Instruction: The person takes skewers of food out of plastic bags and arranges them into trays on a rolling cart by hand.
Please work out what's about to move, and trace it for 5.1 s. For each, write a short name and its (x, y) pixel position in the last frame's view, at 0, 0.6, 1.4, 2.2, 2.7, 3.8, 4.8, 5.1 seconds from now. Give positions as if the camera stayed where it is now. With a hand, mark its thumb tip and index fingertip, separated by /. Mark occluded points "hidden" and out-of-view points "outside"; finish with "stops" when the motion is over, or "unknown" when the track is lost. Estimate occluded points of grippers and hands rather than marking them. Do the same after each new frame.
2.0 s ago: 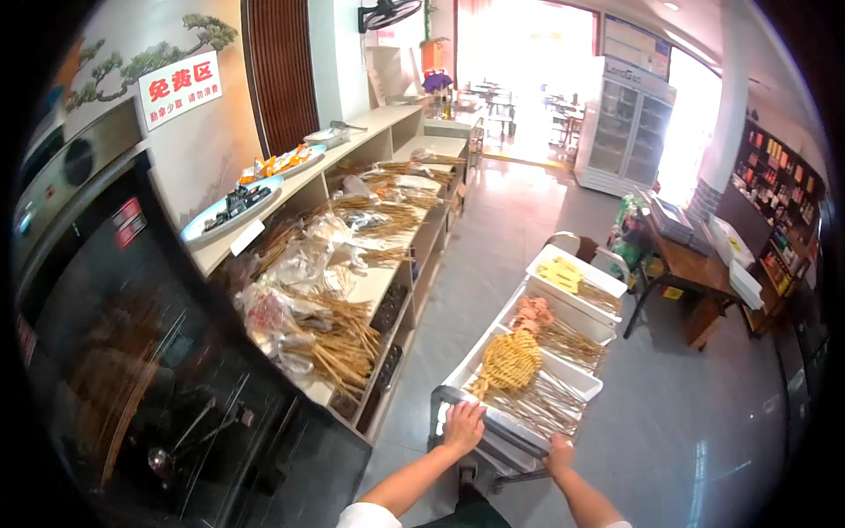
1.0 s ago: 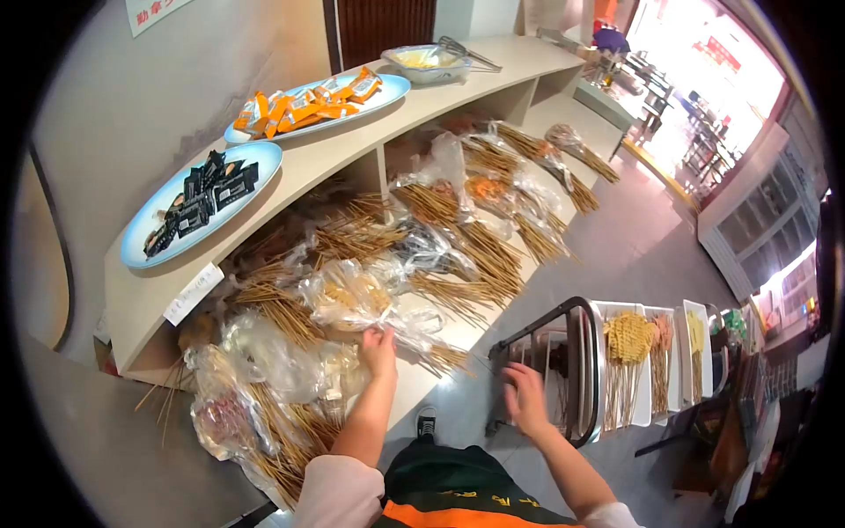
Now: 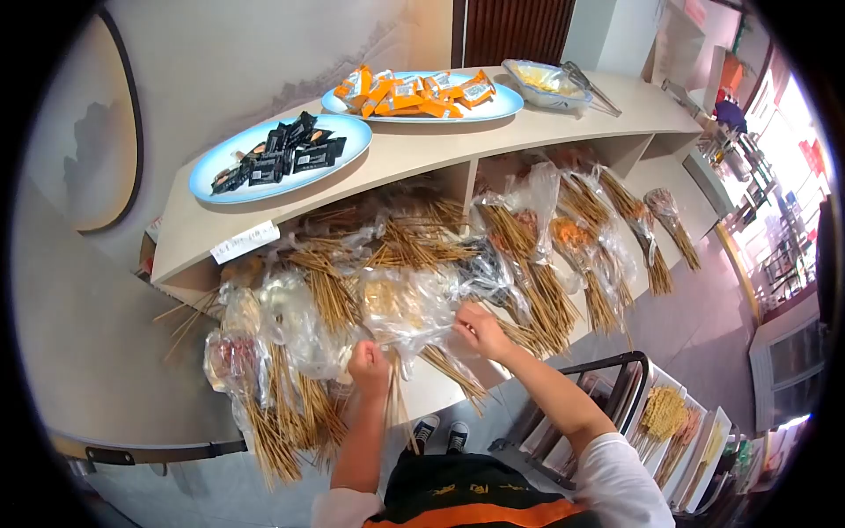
clear plastic bag for yellow skewers: (407, 309) (408, 308) (416, 311) (441, 344) (445, 343) (429, 333) (451, 336) (425, 319)
bunch of yellow lattice tofu skewers: (393, 304) (393, 304) (409, 311) (469, 332) (455, 356) (677, 425) (668, 414) (668, 414)
left hand: (380, 346)/(380, 345) (396, 344)/(399, 335) (394, 344)/(392, 330) (357, 365)/(370, 339) (432, 291)/(433, 289) (390, 302)/(359, 289) (437, 403)/(445, 393) (428, 373)/(430, 373)
right hand: (452, 331)/(456, 328) (430, 347)/(425, 335) (421, 394)/(437, 382) (507, 411)/(506, 421) (513, 420)/(519, 413) (647, 478)/(646, 478) (540, 405)/(534, 392) (447, 332)/(443, 323)

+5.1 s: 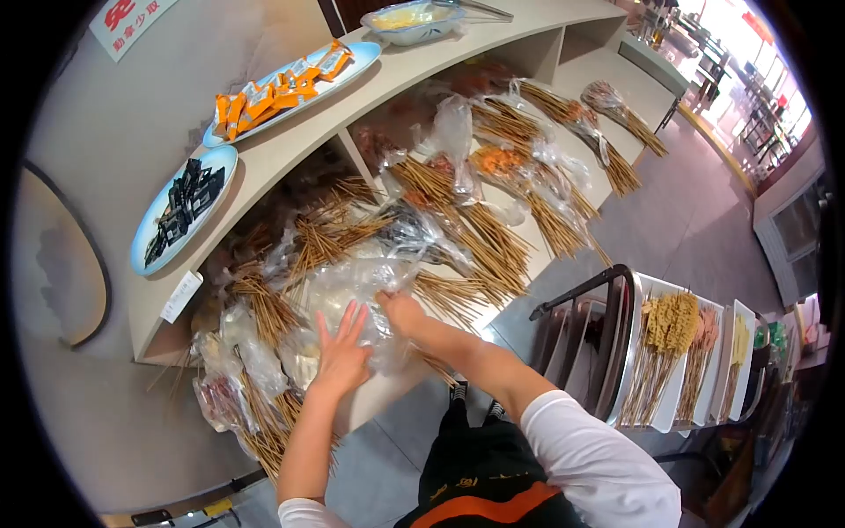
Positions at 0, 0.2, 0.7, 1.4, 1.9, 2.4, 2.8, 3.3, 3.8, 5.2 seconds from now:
clear plastic bag for yellow skewers: (354, 306) (361, 304) (359, 308) (350, 323) (387, 320) stops
bunch of yellow lattice tofu skewers: (676, 323) (676, 323) (676, 323) (676, 323) (676, 323) (676, 323) (676, 327) (675, 329) (706, 336) (694, 332)
single yellow lattice tofu piece: hidden hidden hidden (549, 335) (645, 375) (657, 352) (653, 342) (642, 337) (638, 335) (664, 302)
left hand: (363, 363)/(366, 362) (359, 352)/(361, 350) (355, 352)/(354, 349) (322, 362)/(333, 343) (627, 368)/(627, 358) (653, 352)/(652, 344) (649, 342)/(648, 337) (638, 339)/(636, 332) (635, 338)/(633, 331) (659, 298)/(657, 295)
right hand: (386, 310)/(380, 302) (387, 306)/(386, 301) (377, 319)/(375, 312) (560, 327)/(555, 321) (662, 375)/(664, 362) (686, 353)/(689, 354) (678, 355)/(682, 355) (676, 353)/(678, 355) (696, 358)/(695, 360) (685, 355)/(688, 355)

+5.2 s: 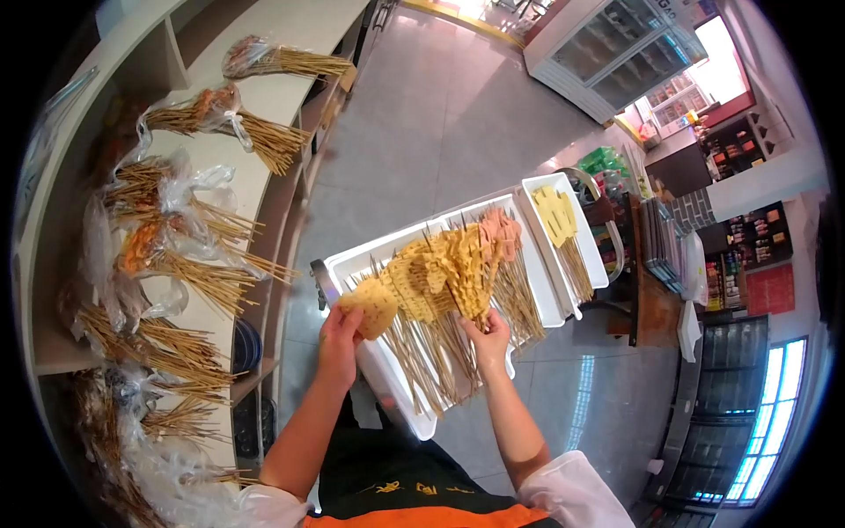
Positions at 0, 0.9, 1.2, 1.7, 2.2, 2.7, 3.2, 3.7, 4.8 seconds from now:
bunch of yellow lattice tofu skewers: (469, 275) (485, 321) (487, 322) (489, 322) (487, 326) (491, 332) (491, 335) (489, 335) (486, 321)
single yellow lattice tofu piece: (370, 308) (409, 270) (413, 272) (417, 276) (416, 286) (424, 294) (430, 303) (434, 307) (443, 309)
left hand: (358, 309)/(361, 297) (412, 283)/(400, 257) (416, 282)/(406, 260) (425, 292)/(414, 268) (407, 280)/(405, 266) (420, 293)/(419, 275) (414, 288)/(422, 281) (420, 297)/(424, 285) (459, 322)/(458, 318)
right hand: (464, 321)/(471, 315) (500, 362)/(508, 360) (501, 361)/(511, 358) (502, 362)/(513, 358) (500, 365)/(511, 361) (503, 372)/(512, 369) (500, 377)/(509, 375) (494, 379)/(499, 374) (481, 365)/(487, 367)

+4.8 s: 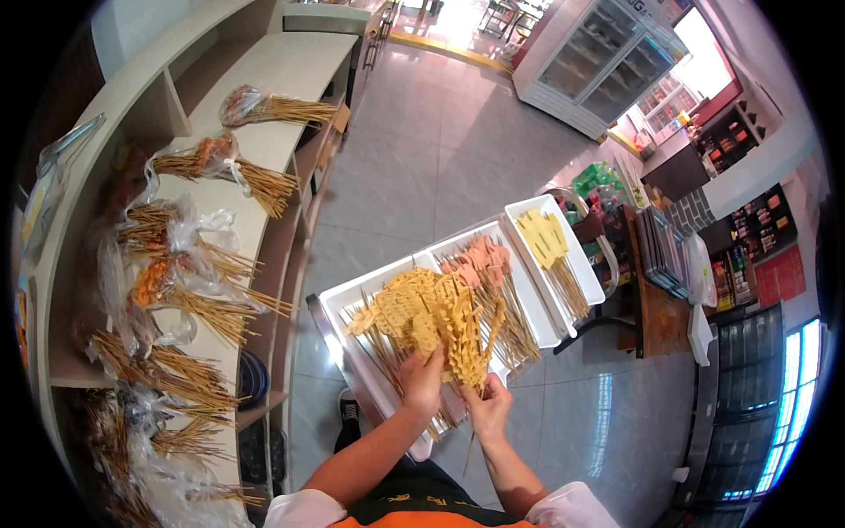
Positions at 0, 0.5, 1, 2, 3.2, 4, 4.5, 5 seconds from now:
clear plastic bag for yellow skewers: (182, 491) (182, 491) (182, 491) (182, 491) (78, 276) (93, 273) stops
bunch of yellow lattice tofu skewers: (467, 343) (436, 306) (436, 305) (412, 327) (372, 404) stops
left hand: (439, 345)/(439, 341) (397, 371)/(394, 361) (415, 409)/(409, 388) outside/(330, 511) outside outside outside outside
right hand: (466, 385)/(471, 387) (443, 344)/(451, 338) (464, 344)/(466, 326) (427, 346)/(423, 319) unknown

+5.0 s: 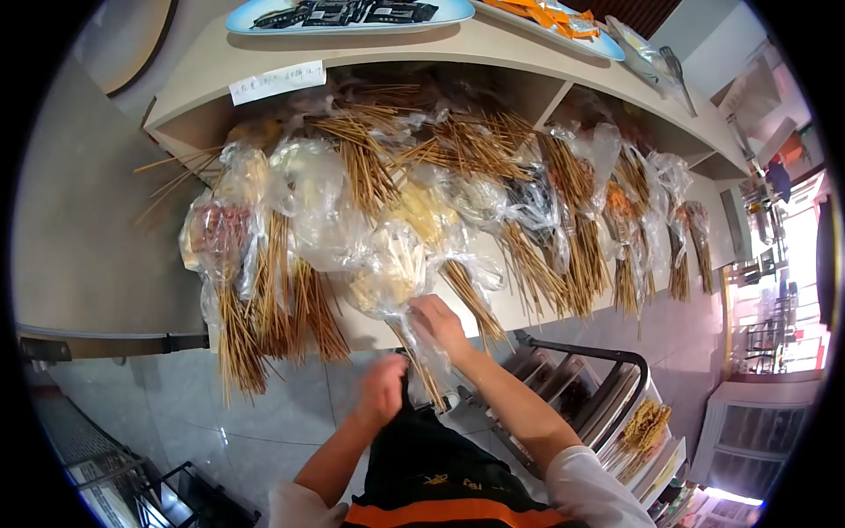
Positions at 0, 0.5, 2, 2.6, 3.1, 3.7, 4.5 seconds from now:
clear plastic bag for white skewers: (391, 277) (400, 269) (397, 272) (402, 270) (403, 264) (400, 260) (395, 257)
bunch of white tofu skewers: (399, 268) (396, 260) (396, 260) (400, 263) (401, 254) (405, 251) (419, 249)
left hand: (405, 372)/(404, 362) (378, 304)/(374, 303) (391, 335)/(362, 316) (399, 320)/(397, 315) (403, 316)/(402, 311) (404, 295)/(403, 299) (377, 290)/(377, 300)
right hand: (418, 323)/(414, 306) (448, 289)/(447, 284) (465, 318)/(462, 308) (405, 305)/(409, 311) (404, 302)/(406, 303) (415, 299)/(412, 301) (397, 310)/(399, 308)

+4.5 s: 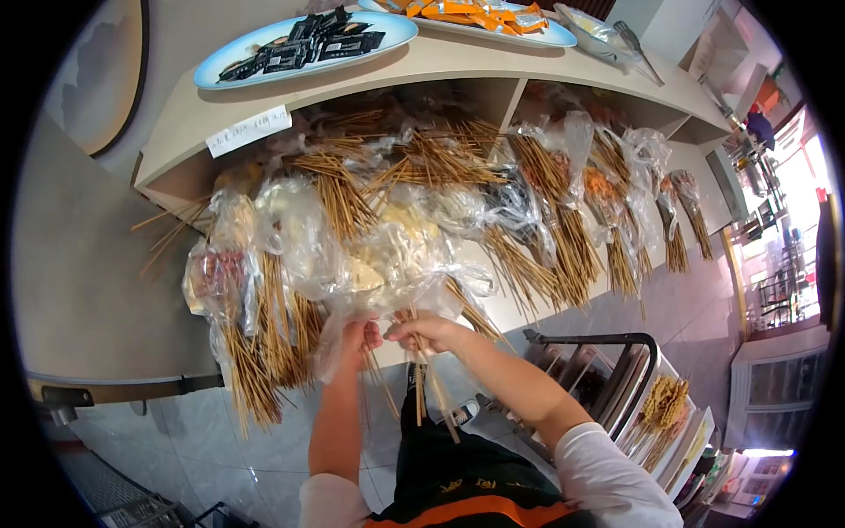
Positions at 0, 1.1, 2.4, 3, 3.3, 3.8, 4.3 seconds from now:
bunch of white tofu skewers: (403, 267) (433, 400) (406, 332) (595, 375) (674, 471) (682, 518) (714, 506)
left hand: (371, 311)/(373, 320) (354, 284)/(355, 285) (373, 376)/(364, 355) (487, 360)/(488, 349) (628, 514)/(632, 498) outside (664, 466)/(663, 464)
right hand: (393, 327)/(394, 325) (487, 430)/(479, 430) (469, 319)/(468, 305) (612, 445)/(608, 437) (601, 526)/(598, 515) outside outside

